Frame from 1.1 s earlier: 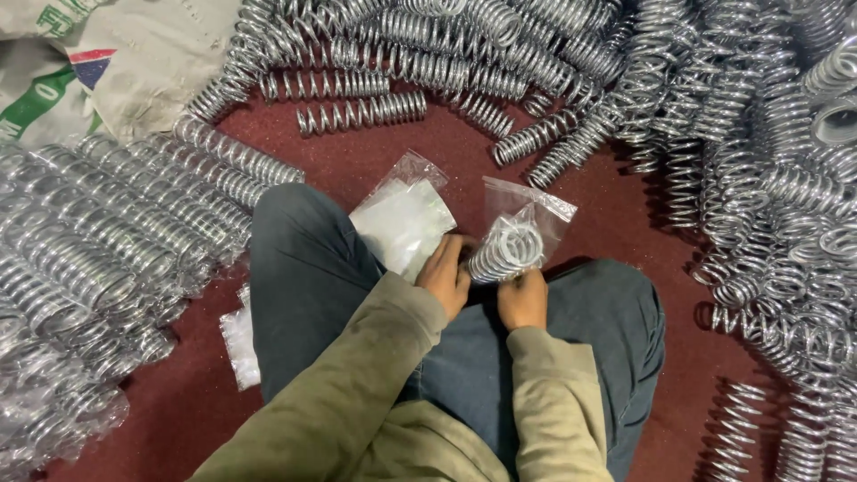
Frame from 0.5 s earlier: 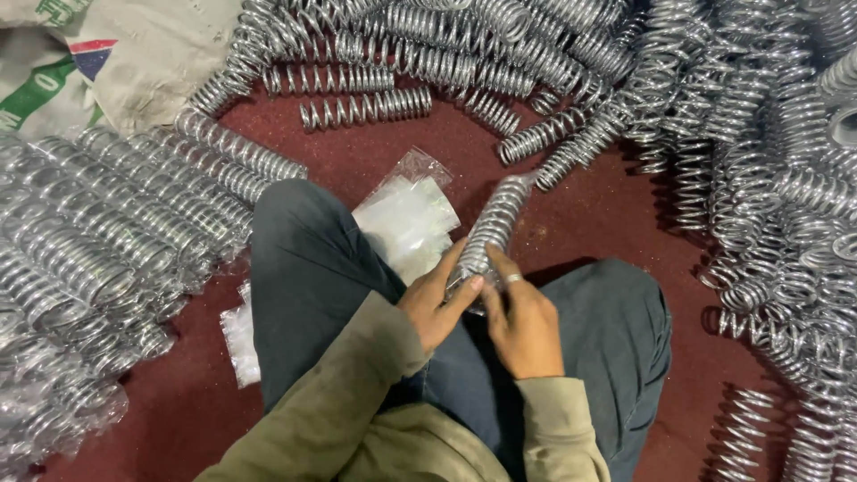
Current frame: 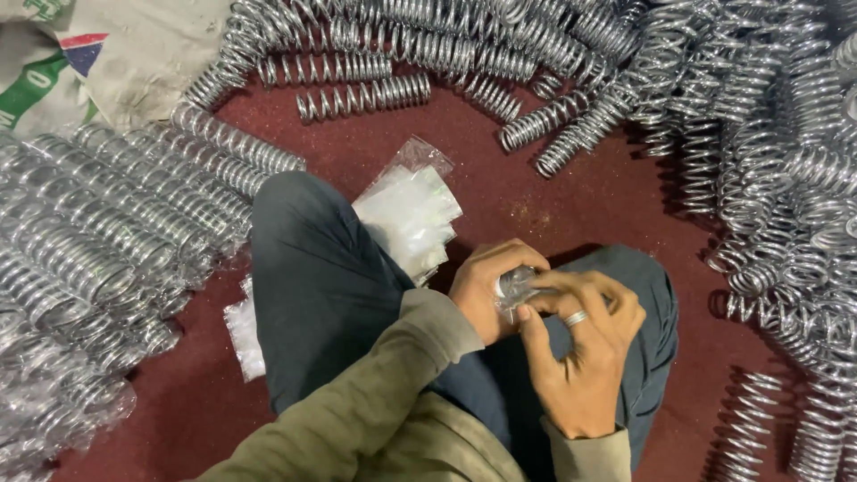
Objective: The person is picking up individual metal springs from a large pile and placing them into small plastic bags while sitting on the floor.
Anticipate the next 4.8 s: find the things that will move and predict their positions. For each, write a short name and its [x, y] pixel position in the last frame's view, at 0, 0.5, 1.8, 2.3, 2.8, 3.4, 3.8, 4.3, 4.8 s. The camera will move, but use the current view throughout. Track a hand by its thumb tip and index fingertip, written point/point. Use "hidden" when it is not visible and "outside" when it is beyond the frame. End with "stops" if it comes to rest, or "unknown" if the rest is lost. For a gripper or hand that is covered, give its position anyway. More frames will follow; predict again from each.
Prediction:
metal spring in clear plastic bag: [516, 289] [520, 301] outside [54, 207] stops
silver metal coil spring: [749, 428] [749, 428] hidden hidden hidden [501, 245] [508, 247] stops
clear plastic bag: [404, 177] [404, 177] [404, 177] [404, 177] [413, 171] [407, 139] [474, 313] [512, 374] [508, 367]
left hand: [549, 299]/[546, 277] [552, 292]/[547, 298] [77, 245]/outside [180, 252]/[143, 232] [406, 177]/[382, 154] [393, 140]/[390, 141] [457, 276]/[465, 286] [510, 321]/[515, 322] [517, 287]/[515, 285]
right hand: [523, 305]/[526, 313] [519, 315]/[537, 269] unknown

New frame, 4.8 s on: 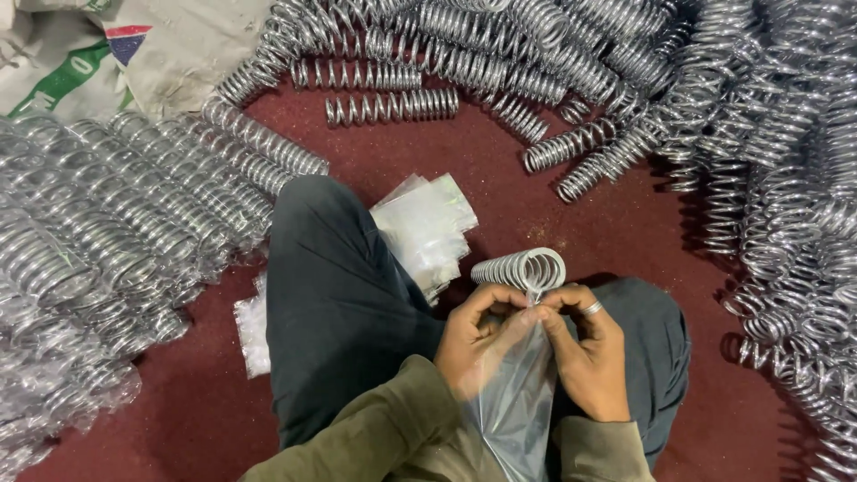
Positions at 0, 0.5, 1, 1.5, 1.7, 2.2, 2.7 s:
silver metal coil spring: [520, 270] [520, 270] [520, 270] [510, 272] [511, 266] [514, 276] [495, 255]
clear plastic bag: [514, 395] [483, 375] [550, 312] [510, 267] [511, 263] [514, 270] [496, 254]
left hand: [531, 315]/[527, 311] [495, 272]/[499, 305] [525, 226]/[519, 247] [481, 250]/[479, 264] [473, 246]/[470, 252] [494, 292]/[496, 253] [491, 318]/[479, 250]
right hand: [540, 307]/[543, 310] [553, 307]/[545, 315] [562, 251]/[557, 257] [512, 272]/[515, 264] [517, 277]/[521, 266] [500, 304]/[509, 285] [507, 282]/[496, 257]

